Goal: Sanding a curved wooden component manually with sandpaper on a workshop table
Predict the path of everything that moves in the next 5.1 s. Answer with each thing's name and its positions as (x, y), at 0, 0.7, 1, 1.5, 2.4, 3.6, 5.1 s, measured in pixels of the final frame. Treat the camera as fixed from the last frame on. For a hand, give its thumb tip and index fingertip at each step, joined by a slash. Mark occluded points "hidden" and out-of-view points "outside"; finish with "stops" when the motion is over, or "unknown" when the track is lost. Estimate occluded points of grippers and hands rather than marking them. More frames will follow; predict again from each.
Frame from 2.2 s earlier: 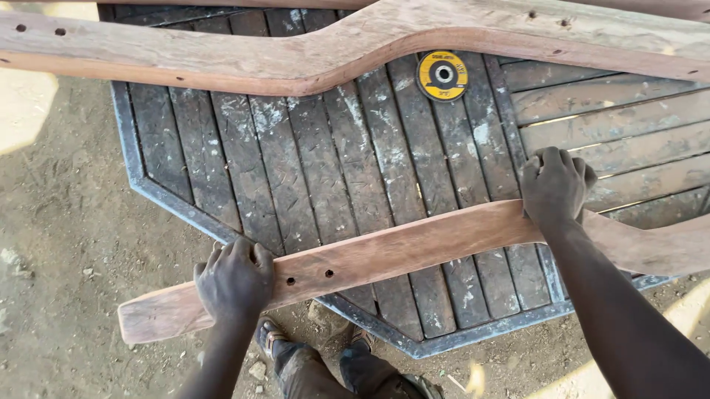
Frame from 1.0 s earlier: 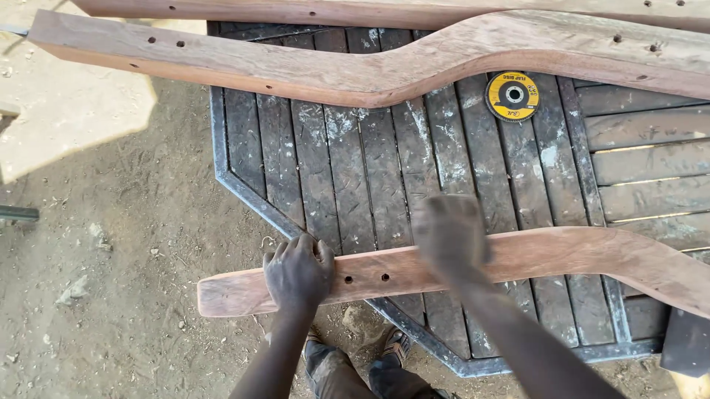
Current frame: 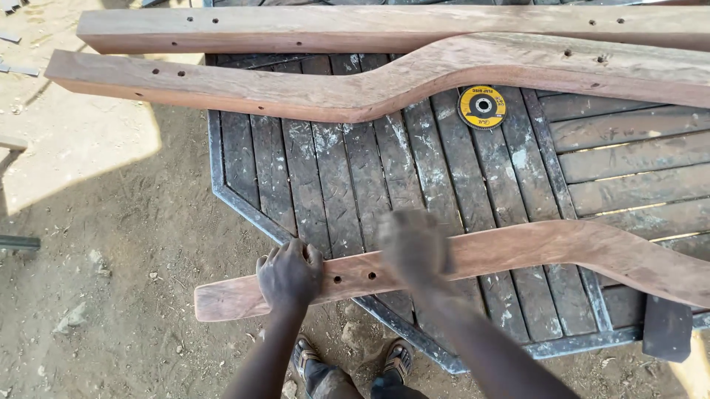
curved wooden piece: (555, 242) (592, 252) (559, 243) (603, 248) (602, 241) (544, 249) (402, 257)
dark sandpaper piece: (444, 255) (581, 253) (448, 257) (581, 243) (588, 219) (549, 246) (261, 292)
left hand: (310, 248)/(304, 258) (310, 249)/(305, 258) (309, 247)/(304, 257) (309, 246)/(304, 256) (309, 246)/(303, 255) (315, 247)/(310, 257) (186, 259)/(227, 264)
right hand: (384, 234)/(392, 225) (514, 210)/(530, 210) (381, 244)/(389, 237) (528, 213)/(537, 202) (533, 184)/(546, 183) (488, 214)/(499, 211) (204, 276)/(216, 273)

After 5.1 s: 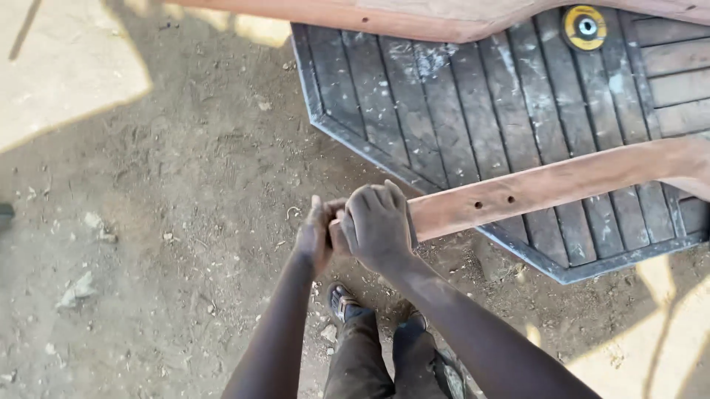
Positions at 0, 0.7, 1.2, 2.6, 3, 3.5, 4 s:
curved wooden piece: (610, 170) (603, 175) (687, 157) outside outside outside outside
dark sandpaper piece: (410, 225) (409, 234) (434, 222) outside outside outside outside
left hand: (319, 197)/(358, 201) (320, 208)/(341, 220) (341, 204)/(324, 207) (653, 148)/(630, 155) (631, 142)/(609, 155) (624, 145)/(591, 149) (636, 140)/(602, 149)
right hand: (341, 215)/(353, 210) (342, 217)/(354, 215) (371, 210)/(384, 204) (668, 126)/(679, 112) outside outside (682, 123)/(682, 110)

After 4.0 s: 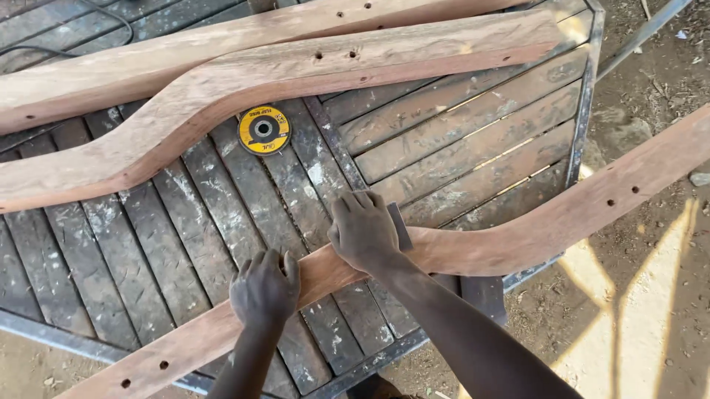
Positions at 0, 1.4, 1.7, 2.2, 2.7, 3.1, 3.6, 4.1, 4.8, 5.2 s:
curved wooden piece: (419, 250) (408, 247) (394, 251) (418, 252) (416, 251) (437, 254) (378, 252) (420, 253) (420, 251) (380, 253)
dark sandpaper piece: (399, 227) (372, 219) (457, 237) (400, 252) (520, 257) (427, 258) (444, 252) (574, 264) (526, 262) (446, 260)
right hand: (334, 223)/(335, 207) (311, 208)/(323, 198) (420, 219)/(432, 207) (341, 229)/(347, 224) (485, 233)/(494, 232) (376, 241)/(383, 225) (398, 224)/(407, 218) (536, 235)/(552, 239) (481, 226)/(493, 233) (386, 226)/(400, 232)

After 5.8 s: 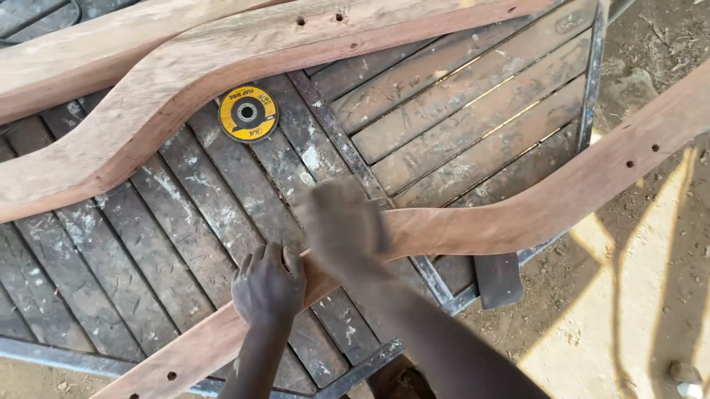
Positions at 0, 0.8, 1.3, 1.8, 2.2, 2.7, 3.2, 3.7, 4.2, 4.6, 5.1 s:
curved wooden piece: (416, 231) (389, 237) (418, 232) (419, 230) (420, 232) (428, 231) (407, 231) (416, 232) (422, 230) (427, 229) (436, 231)
dark sandpaper piece: (378, 227) (424, 183) (503, 210) (384, 221) (561, 210) (396, 231) (479, 217) (485, 226) (404, 241) (507, 221) (419, 240)
left hand: (290, 251)/(281, 262) (288, 251)/(283, 258) (292, 249)/(285, 255) (284, 248)/(283, 260) (284, 250)/(281, 258) (282, 249)/(281, 256) (282, 248)/(281, 254) (282, 250)/(277, 261) (285, 250)/(279, 256) (266, 268)/(258, 273) (190, 320)/(191, 326)
right hand: (306, 206)/(313, 207) (357, 186)/(367, 173) (488, 168)/(500, 168) (306, 216)/(309, 204) (525, 173)/(536, 181) (318, 221)/(323, 215) (438, 198)/(438, 177) (431, 205)/(437, 197) (332, 221)/(336, 207) (462, 193)/(468, 191) (355, 215)/(364, 218)

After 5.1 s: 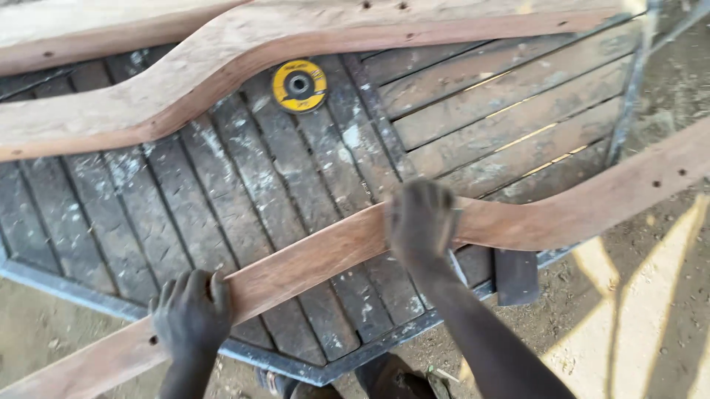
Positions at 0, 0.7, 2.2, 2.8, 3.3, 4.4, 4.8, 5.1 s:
curved wooden piece: (464, 222) (474, 221) (457, 216) (444, 219) (432, 215) (435, 221) (422, 219) (394, 225)
dark sandpaper piece: (450, 225) (466, 232) (425, 238) (283, 293) (503, 211) (402, 222) (361, 240) (460, 212)
left hand: (218, 276)/(216, 284) (214, 279)/(210, 290) (209, 277)/(202, 288) (194, 280)/(202, 292) (202, 278)/(201, 284) (196, 281)/(199, 292) (194, 283)/(197, 292) (190, 286)/(192, 297)
right hand: (391, 194)/(399, 199) (412, 201)/(414, 204) (367, 219)/(372, 219) (188, 304)/(209, 280) (477, 193)/(473, 171) (347, 223)/(348, 216) (295, 240)/(300, 227) (410, 193)/(418, 185)

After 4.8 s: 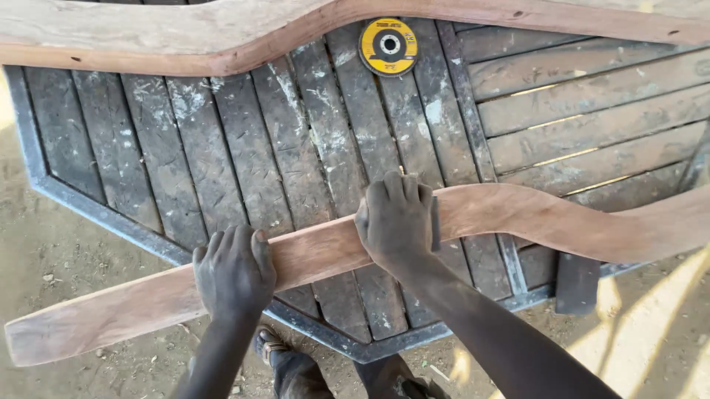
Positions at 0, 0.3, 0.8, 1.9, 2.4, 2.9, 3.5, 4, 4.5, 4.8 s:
curved wooden piece: (510, 209) (475, 212) (519, 214) (509, 213) (548, 226) (535, 222) (495, 214) (426, 220) (389, 244) (365, 240)
dark sandpaper piece: (434, 222) (542, 210) (496, 208) (385, 207) (543, 211) (667, 254) (667, 254) (581, 256) (469, 252) (474, 246)
left hand: (255, 238)/(250, 248) (250, 241)/(246, 253) (252, 241)/(248, 251) (257, 241)/(255, 245) (240, 247)/(240, 247) (403, 236)/(364, 218) (560, 261)/(585, 210) (502, 271)/(511, 222) (392, 278)/(392, 220) (350, 222)/(326, 213)
right hand: (361, 211)/(369, 198) (487, 182)/(498, 176) (436, 195)/(444, 192) (312, 184)/(320, 185) (498, 176)/(512, 169) (640, 196)/(635, 206) (637, 198)/(630, 201) (547, 221)/(545, 228) (410, 205)/(420, 208) (413, 201)/(422, 205)

